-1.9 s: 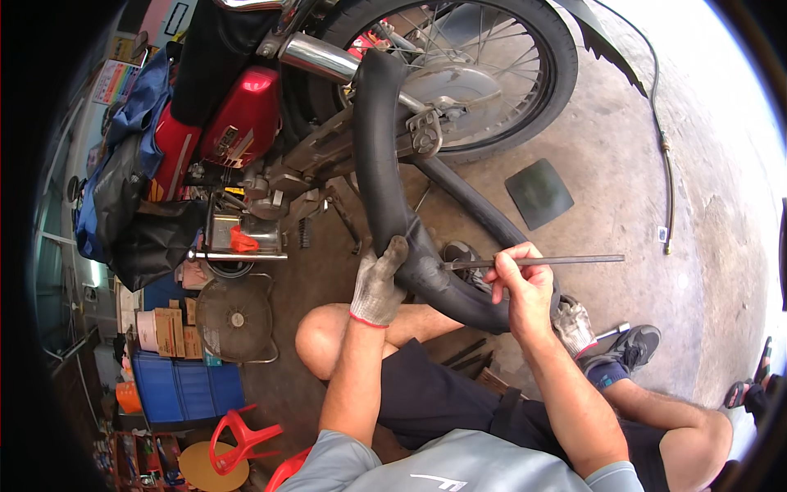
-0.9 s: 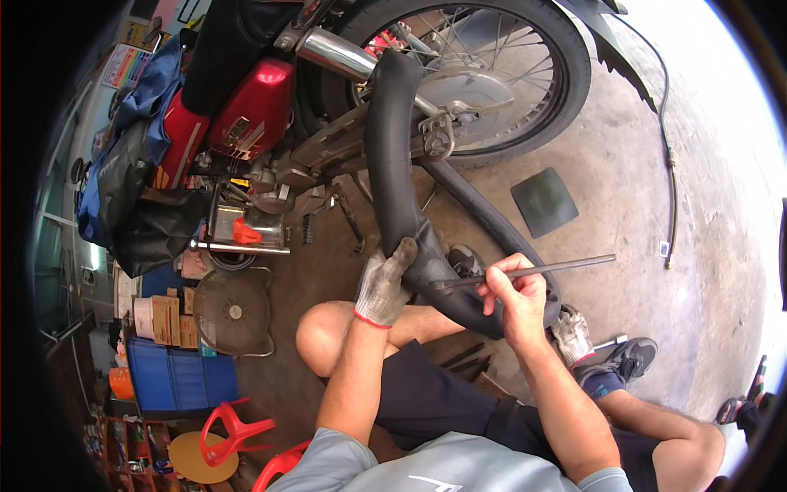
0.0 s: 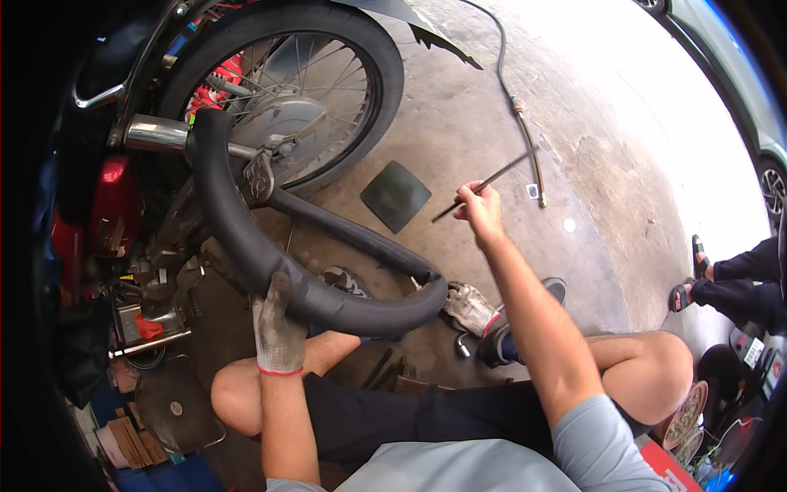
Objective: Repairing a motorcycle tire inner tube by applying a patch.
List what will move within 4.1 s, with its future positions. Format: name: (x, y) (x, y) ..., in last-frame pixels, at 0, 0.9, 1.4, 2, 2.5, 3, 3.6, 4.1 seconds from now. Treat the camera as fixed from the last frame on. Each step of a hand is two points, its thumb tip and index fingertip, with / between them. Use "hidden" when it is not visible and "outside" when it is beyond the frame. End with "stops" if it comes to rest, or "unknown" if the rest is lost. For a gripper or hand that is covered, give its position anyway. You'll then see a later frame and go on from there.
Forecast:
black rubber inner tube: (289, 283) (266, 94) stops
long thin metal file: (486, 183) (470, 268) (336, 271) (282, 305) (280, 248) (282, 247) (235, 283) hidden
small metal valve core tool: hidden (384, 266) (384, 266) (384, 266) (384, 266) (384, 266) (399, 260) (417, 254)
left hand: (276, 276)/(284, 251) (197, 288)/(202, 267) (328, 296)/(337, 285) (286, 332)/(295, 327) (293, 267)/(287, 271) (286, 264)/(289, 265) (306, 387)/(300, 381) (263, 234)/(267, 218)
right hand: (461, 194)/(462, 197) (470, 276)/(475, 281) (375, 284)/(376, 278) (400, 304)/(402, 298) (425, 314)/(424, 311) (437, 302)/(436, 299) (416, 277)/(414, 270) (427, 251)/(430, 248)

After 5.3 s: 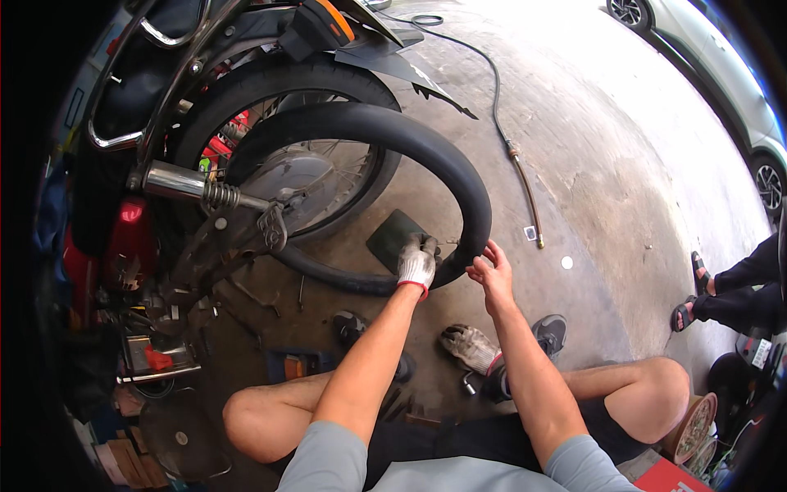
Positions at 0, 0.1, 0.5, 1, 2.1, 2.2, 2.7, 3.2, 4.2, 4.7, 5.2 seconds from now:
black rubber inner tube: (430, 148) (429, 146) (433, 153) (433, 157) (435, 165) stops
right hand: (476, 258)/(487, 240) (475, 259)/(486, 240) (472, 262)/(484, 241) (469, 264)/(484, 243) (461, 270)/(474, 249) stops

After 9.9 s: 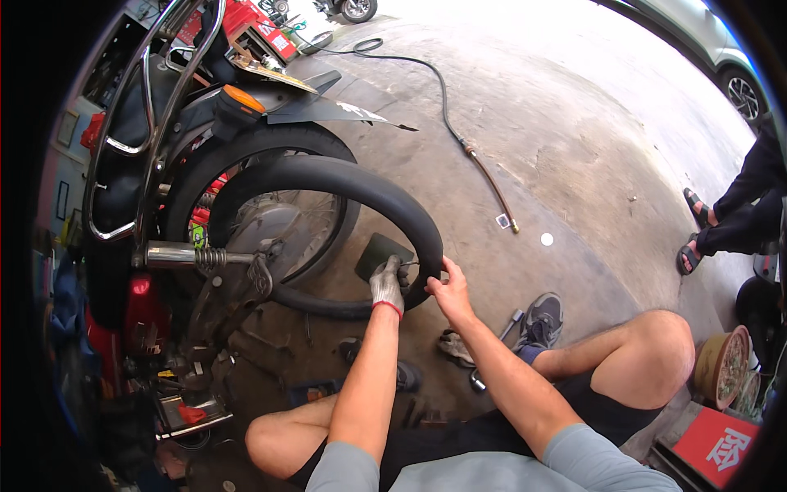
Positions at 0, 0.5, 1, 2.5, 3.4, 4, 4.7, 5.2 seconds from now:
small metal valve core tool: (405, 263) (401, 261) (400, 264) (398, 263) (399, 266) (401, 264) (399, 262) (407, 298)
left hand: (393, 254)/(399, 257) (385, 250)/(398, 256) (389, 252)/(399, 261) (386, 252)/(399, 259) (393, 253)/(400, 261) (398, 255)/(396, 255) (394, 255)/(385, 255) (424, 326)/(412, 325)

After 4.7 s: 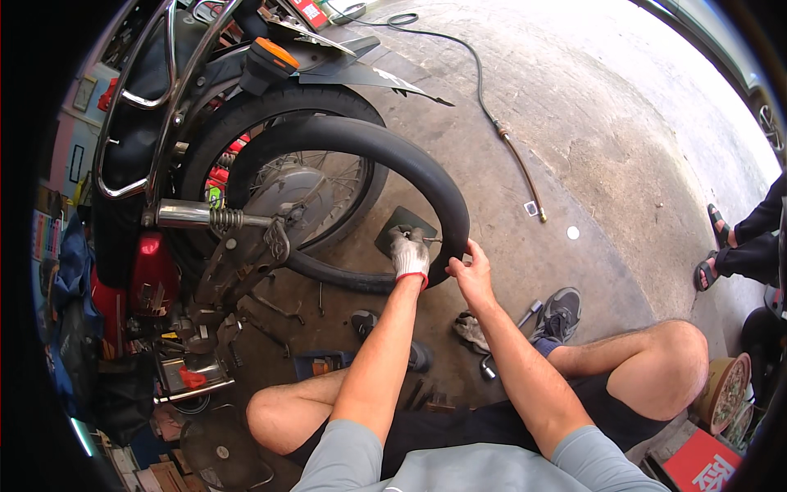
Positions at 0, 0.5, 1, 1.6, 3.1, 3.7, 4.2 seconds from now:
black rubber inner tube: (409, 157) (410, 159) (413, 166) (396, 187) (279, 215) (342, 298) (372, 288)
small metal valve core tool: (423, 239) (427, 279) (430, 315) stops
left hand: (417, 231)/(408, 230) (440, 306)/(428, 304) (422, 298)/(406, 295) (311, 154)/(332, 144) (214, 181)/(222, 160) (336, 299)/(335, 283) (387, 286)/(389, 280)
right hand: (452, 259)/(459, 237) (454, 260)/(459, 239) (455, 264)/(462, 243) (458, 265)/(460, 246) (371, 260)/(368, 255) (464, 270)/(460, 259) (468, 287)/(465, 278)

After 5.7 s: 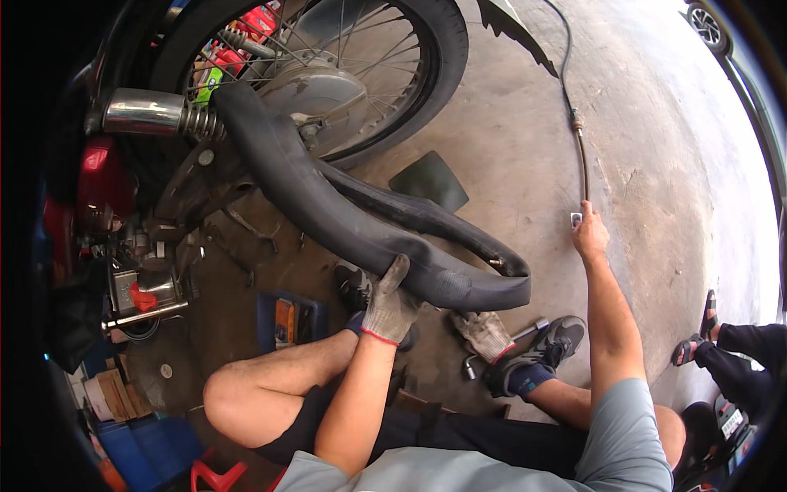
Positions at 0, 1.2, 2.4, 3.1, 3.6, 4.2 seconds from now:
small square tire patch: (575, 220) (557, 359) (531, 363) (530, 378) (531, 385) (533, 371)
left hand: (403, 258)/(409, 246) (541, 343)/(546, 325) (526, 332)/(536, 328) (526, 346)/(526, 345) (525, 353)/(523, 354) (528, 347)/(526, 332)
right hand: (580, 224)/(586, 209) (579, 319)/(590, 314) (541, 341)/(547, 339) (548, 342)/(548, 349) (545, 363)/(547, 369) (542, 349)/(546, 353)

